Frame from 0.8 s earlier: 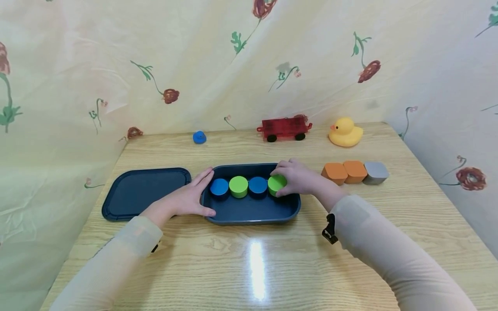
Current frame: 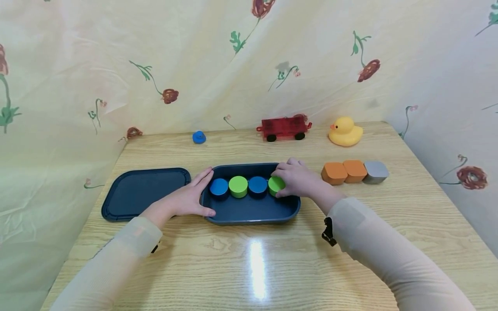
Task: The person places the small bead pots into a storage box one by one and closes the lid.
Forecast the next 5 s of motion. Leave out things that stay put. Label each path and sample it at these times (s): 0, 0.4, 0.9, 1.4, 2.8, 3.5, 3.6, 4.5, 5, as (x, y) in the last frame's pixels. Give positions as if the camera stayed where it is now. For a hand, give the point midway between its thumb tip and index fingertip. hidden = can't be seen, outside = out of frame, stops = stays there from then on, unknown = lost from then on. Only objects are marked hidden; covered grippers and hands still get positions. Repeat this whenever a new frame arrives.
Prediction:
orange square bead pot: (335, 174) (335, 174) (335, 174) hidden (333, 174) (330, 169) (328, 169) (284, 167) (268, 172)
right hand: (282, 187) (282, 187) (290, 175) (316, 169) (340, 174) (334, 171) (333, 170) (287, 168) (271, 173)

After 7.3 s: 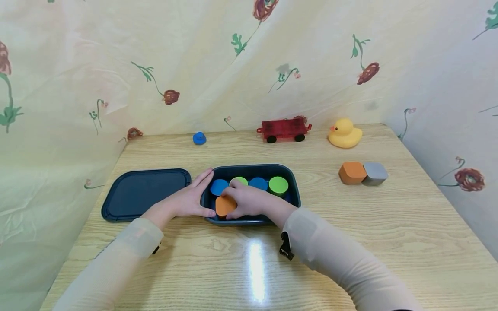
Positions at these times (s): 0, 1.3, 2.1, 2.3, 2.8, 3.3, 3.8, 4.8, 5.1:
right hand: (231, 206) (242, 196) (294, 173) (306, 171) (336, 169) (353, 171) (353, 171) (355, 172) (349, 171)

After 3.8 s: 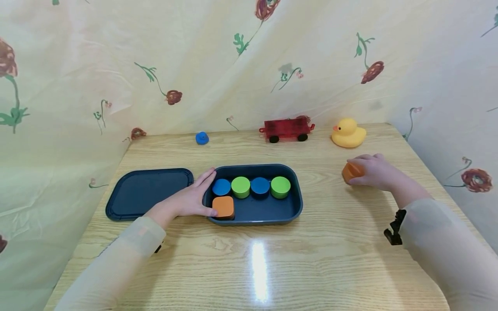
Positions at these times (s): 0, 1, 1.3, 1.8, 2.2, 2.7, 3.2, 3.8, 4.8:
orange square bead pot: (352, 173) (353, 172) (348, 172) (329, 165) (312, 165) (295, 169) (276, 179) (257, 193) (242, 206)
right hand: (357, 172) (358, 172) (353, 171) (333, 165) (317, 164) (298, 169) (279, 179) (259, 195) (246, 208)

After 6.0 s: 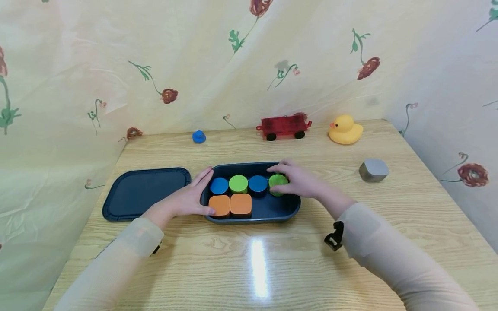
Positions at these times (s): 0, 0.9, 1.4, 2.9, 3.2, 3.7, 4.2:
gray square bead pot: (373, 170) (372, 170) (372, 170) (341, 164) (324, 162) (302, 166) (282, 177)
right hand: (277, 181) (347, 165) (372, 165) (345, 162) (328, 161) (305, 166) (285, 176)

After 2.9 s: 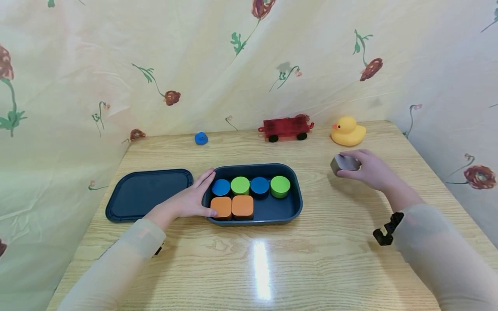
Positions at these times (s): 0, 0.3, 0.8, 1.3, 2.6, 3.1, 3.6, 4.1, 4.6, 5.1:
gray square bead pot: (344, 165) (327, 163) (304, 168) (284, 178) (268, 203) stops
right hand: (348, 163) (330, 162) (307, 167) (286, 178) (270, 204) (267, 207) (267, 207) (266, 208) (266, 207) (268, 201)

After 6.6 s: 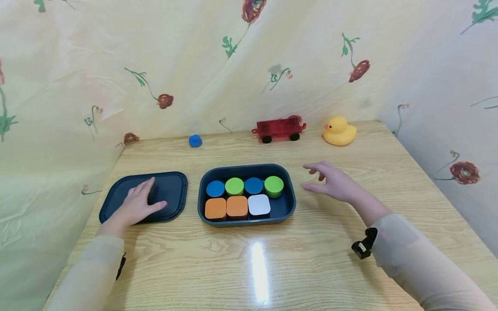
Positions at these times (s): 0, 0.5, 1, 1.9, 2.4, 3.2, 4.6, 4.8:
dark blue box lid: (144, 198) (144, 198) (145, 198) (157, 198) (165, 198) (158, 195) (147, 173) (145, 166)
left hand: (168, 190) (139, 192) (130, 193) (140, 192) (147, 190) (129, 175) (113, 151) (109, 146)

